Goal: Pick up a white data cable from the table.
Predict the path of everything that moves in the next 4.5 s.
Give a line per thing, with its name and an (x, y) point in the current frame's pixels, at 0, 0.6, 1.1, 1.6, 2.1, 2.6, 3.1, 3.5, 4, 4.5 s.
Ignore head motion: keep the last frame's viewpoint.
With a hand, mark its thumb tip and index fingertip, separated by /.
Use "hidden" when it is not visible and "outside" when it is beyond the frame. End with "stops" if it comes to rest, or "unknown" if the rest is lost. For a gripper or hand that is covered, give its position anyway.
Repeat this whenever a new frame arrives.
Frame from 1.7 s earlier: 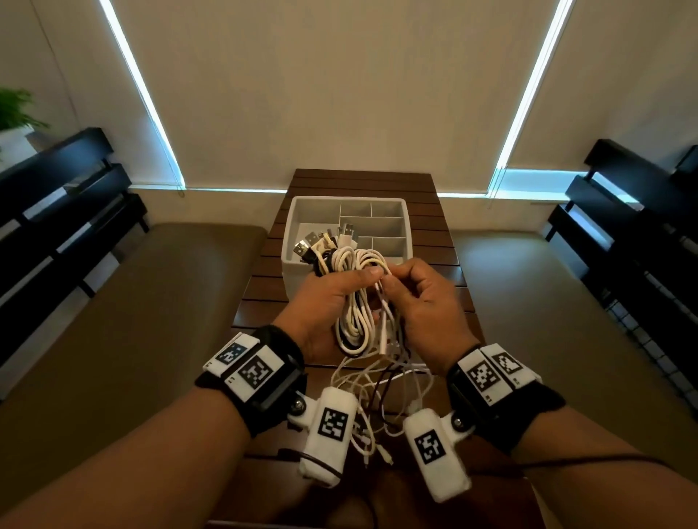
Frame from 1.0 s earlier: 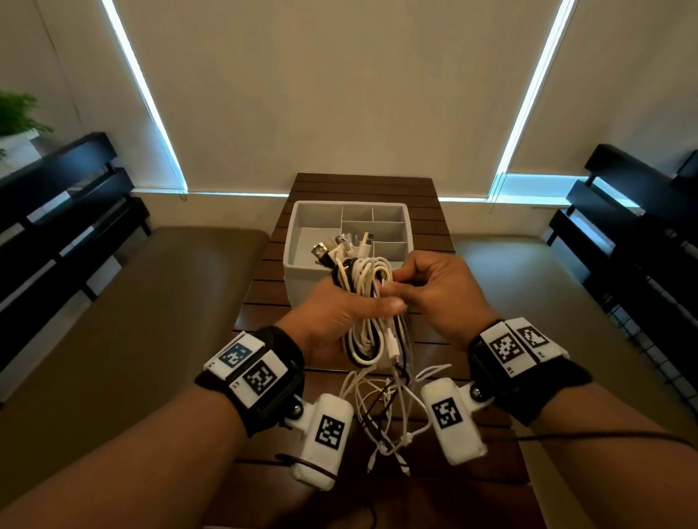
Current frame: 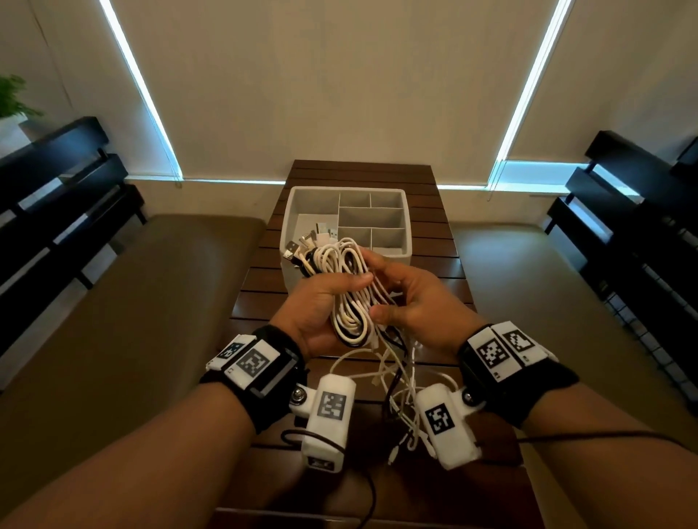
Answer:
bundle of white and black data cables: (351, 294) (343, 301) (356, 309) (361, 301) (367, 295) (368, 304) (375, 299) (342, 279) (351, 286) (361, 286)
left hand: (372, 280)/(390, 271) (373, 291)/(368, 290) (388, 307)/(394, 290) (384, 270)/(387, 269) (386, 264)/(400, 256) (393, 275)/(396, 294) (410, 278)/(414, 278) (407, 267)/(384, 278) (384, 284)/(385, 278) (397, 282)/(391, 277)
right hand: (364, 308)/(352, 247) (390, 277)/(381, 251) (377, 276)/(366, 271) (343, 347)/(342, 305) (361, 339)/(358, 316) (364, 359)/(358, 340) (368, 341)/(361, 323) (369, 299)/(371, 289) (366, 341)/(362, 324) (356, 326)/(346, 311)

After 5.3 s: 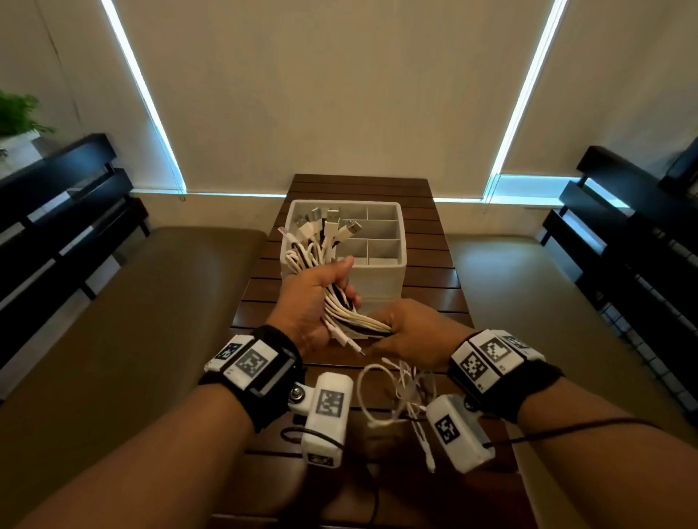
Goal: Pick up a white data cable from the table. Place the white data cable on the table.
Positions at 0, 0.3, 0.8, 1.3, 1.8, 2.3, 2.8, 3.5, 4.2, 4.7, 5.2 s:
bundle of white and black data cables: (334, 299) (331, 305) (330, 304) (313, 282) (302, 265) (301, 254) (297, 246) (303, 259) (294, 221) (297, 219) (264, 215)
left hand: (351, 261)/(343, 278) (356, 268)/(344, 281) (352, 265)/(344, 276) (325, 234)/(315, 247) (306, 212)/(297, 223) (306, 200)/(299, 210) (303, 190)/(294, 200) (316, 208)/(307, 219) (306, 151)/(292, 164) (304, 146)/(287, 157) (265, 145)/(255, 159)
right hand: (356, 354)/(363, 354) (380, 372)/(396, 358) (348, 358)/(357, 358) (388, 330)/(381, 325) (411, 350)/(417, 358) (427, 369)/(425, 371) (414, 374)/(425, 376) (430, 349)/(415, 329) (363, 366)/(373, 376) (403, 395)/(398, 380) (412, 376)/(416, 367)

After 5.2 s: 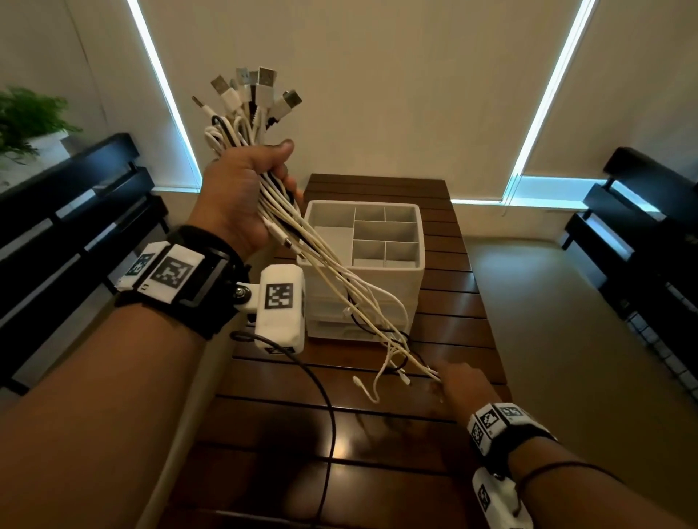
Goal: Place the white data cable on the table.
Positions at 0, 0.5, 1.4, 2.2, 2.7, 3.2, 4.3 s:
bundle of white and black data cables: (284, 216) (325, 259) (320, 290) (351, 318) (360, 326) (360, 332) (379, 337)
left hand: (287, 146)/(277, 160) (346, 213)/(334, 221) (355, 261)/(346, 261) (380, 314)/(391, 309) (386, 348)/(397, 327) (381, 359)/(392, 341) (400, 357)/(415, 333)
right hand: (429, 382)/(432, 373) (364, 354)/(378, 275) (360, 313)/(367, 349) (363, 359)/(366, 321) (373, 376)/(387, 335) (379, 354)/(386, 335) (373, 313)/(363, 321)

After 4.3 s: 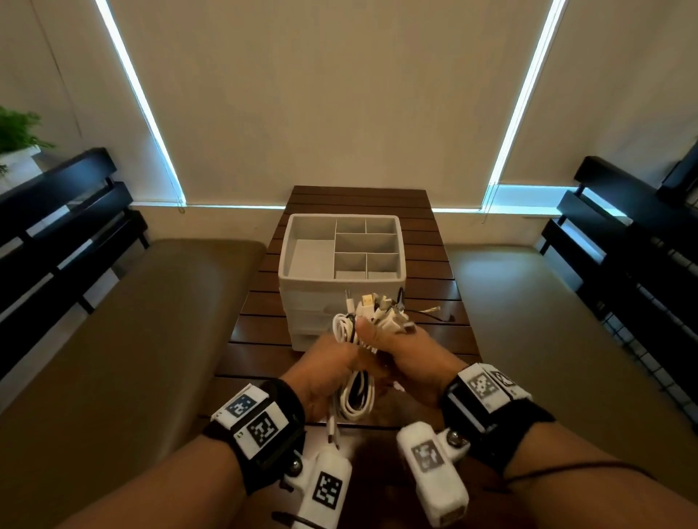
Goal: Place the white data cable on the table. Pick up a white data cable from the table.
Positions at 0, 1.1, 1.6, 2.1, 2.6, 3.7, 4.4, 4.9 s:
bundle of white and black data cables: (360, 351) (360, 334) (368, 317) (370, 314) (366, 307) (353, 331) (351, 345) (341, 337)
left hand: (381, 371)/(396, 345) (377, 357)/(385, 343) (399, 319)/(379, 306) (381, 325)/(374, 315) (399, 318)/(385, 312) (372, 336)/(372, 334) (380, 369)/(384, 349) (356, 346)/(356, 346)
right hand: (352, 328)/(343, 335) (342, 398)/(334, 376) (355, 354)/(348, 344) (353, 386)/(348, 368) (355, 338)/(350, 346) (342, 405)/(335, 380) (376, 337)/(378, 328) (387, 315)/(384, 316)

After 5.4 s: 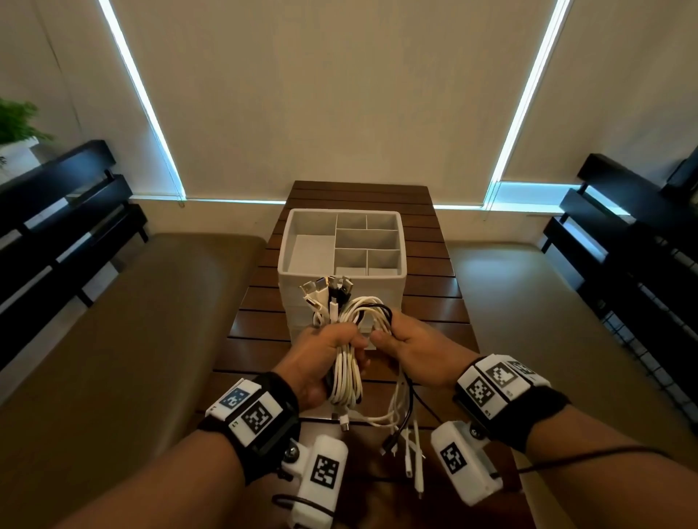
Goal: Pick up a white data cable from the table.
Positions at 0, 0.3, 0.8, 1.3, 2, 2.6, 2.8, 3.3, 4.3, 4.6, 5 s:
bundle of white and black data cables: (350, 344) (355, 344) (357, 345) (364, 345) (358, 345) (363, 318) (364, 314) (368, 307) (344, 311) (337, 311) (347, 329)
left hand: (364, 345)/(366, 344) (378, 342)/(378, 340) (370, 341)/(378, 335) (387, 352)/(398, 336) (385, 361)/(391, 350) (390, 323)/(391, 320) (390, 317)/(394, 314) (399, 313)/(392, 302) (370, 312)/(363, 315) (361, 316)/(356, 312) (367, 345)/(365, 347)
right hand: (366, 330)/(364, 335) (360, 331)/(356, 342) (367, 349)/(370, 350) (381, 343)/(382, 329) (382, 309)/(391, 311) (345, 379)/(338, 335) (352, 375)/(342, 342) (357, 362)/(352, 353) (364, 395)/(380, 386) (376, 392)/(388, 374) (394, 351)/(409, 353)

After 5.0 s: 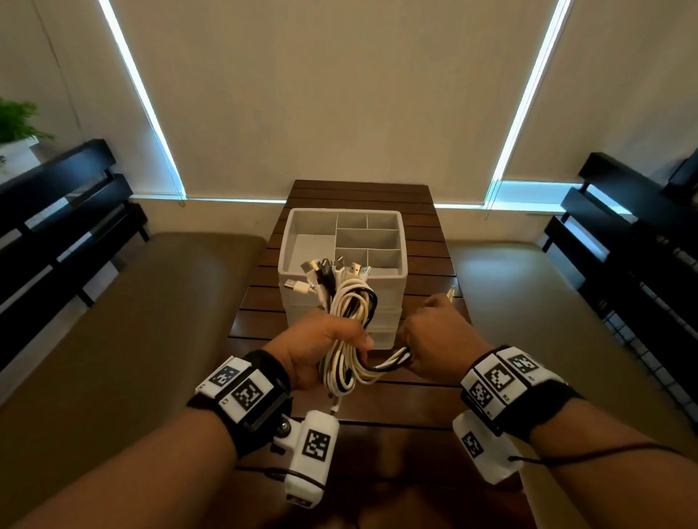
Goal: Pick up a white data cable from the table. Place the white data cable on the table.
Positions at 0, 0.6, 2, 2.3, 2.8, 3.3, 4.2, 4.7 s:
bundle of white and black data cables: (348, 329) (363, 341) (373, 351) (368, 357) (354, 344) (352, 346) (361, 325) (369, 332)
left hand: (368, 346)/(366, 348) (382, 365)/(389, 351) (386, 391)/(393, 374) (385, 386)/(395, 368) (378, 362)/(384, 348) (378, 364)/(384, 348) (396, 331)/(386, 332) (396, 349)/(402, 344)
right hand: (395, 352)/(410, 354) (387, 357)/(398, 359) (396, 390)/(387, 362) (396, 380)/(386, 329) (389, 334)/(389, 333) (376, 337)/(371, 327) (356, 372)/(354, 383) (372, 412)/(369, 392)

